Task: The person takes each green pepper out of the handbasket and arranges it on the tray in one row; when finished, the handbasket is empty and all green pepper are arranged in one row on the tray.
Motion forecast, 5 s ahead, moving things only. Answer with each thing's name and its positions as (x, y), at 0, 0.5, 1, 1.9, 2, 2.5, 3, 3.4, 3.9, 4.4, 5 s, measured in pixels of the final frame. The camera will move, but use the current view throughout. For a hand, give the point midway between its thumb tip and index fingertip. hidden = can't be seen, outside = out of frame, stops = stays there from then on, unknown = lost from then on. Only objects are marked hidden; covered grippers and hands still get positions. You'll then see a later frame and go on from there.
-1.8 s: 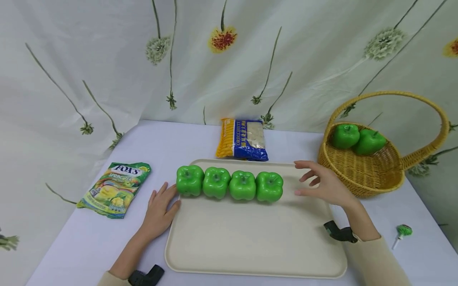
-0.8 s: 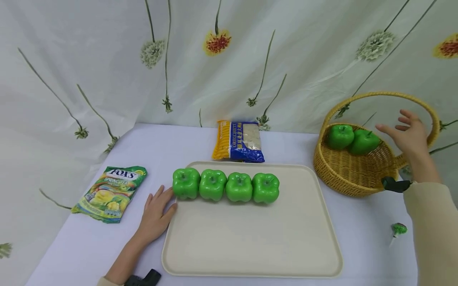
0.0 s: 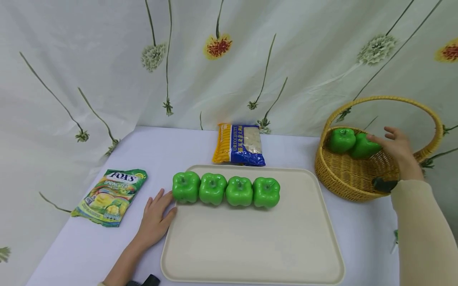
green bell pepper: (365, 146) (365, 146) (366, 145) (375, 141) (375, 142) (360, 158) (319, 177) (305, 184) (299, 192) (295, 195) (293, 196)
right hand: (370, 130) (362, 137) (364, 137) (374, 133) (374, 135) (358, 153) (316, 175) (301, 182) (294, 190) (291, 193) (288, 194)

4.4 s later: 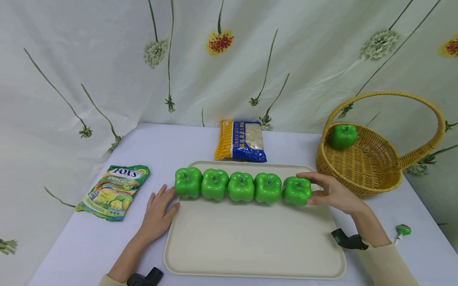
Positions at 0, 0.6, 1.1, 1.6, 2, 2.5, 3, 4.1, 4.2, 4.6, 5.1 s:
green bell pepper: (343, 137) (343, 137) (343, 137) (343, 137) (343, 137) (343, 137) (343, 137) (345, 137) (345, 137) (345, 135) (356, 132)
right hand: (292, 189) (290, 190) (290, 188) (308, 179) (345, 150) (380, 112) (366, 113) (338, 132) (338, 132) (340, 129) (352, 124)

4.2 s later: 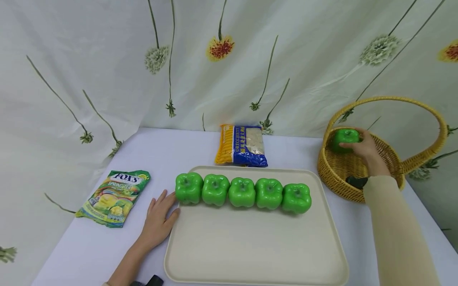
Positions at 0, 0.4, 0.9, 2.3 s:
green bell pepper: (346, 141) (347, 140) (357, 136) (332, 189)
right hand: (339, 136) (341, 132) (353, 128) (328, 183)

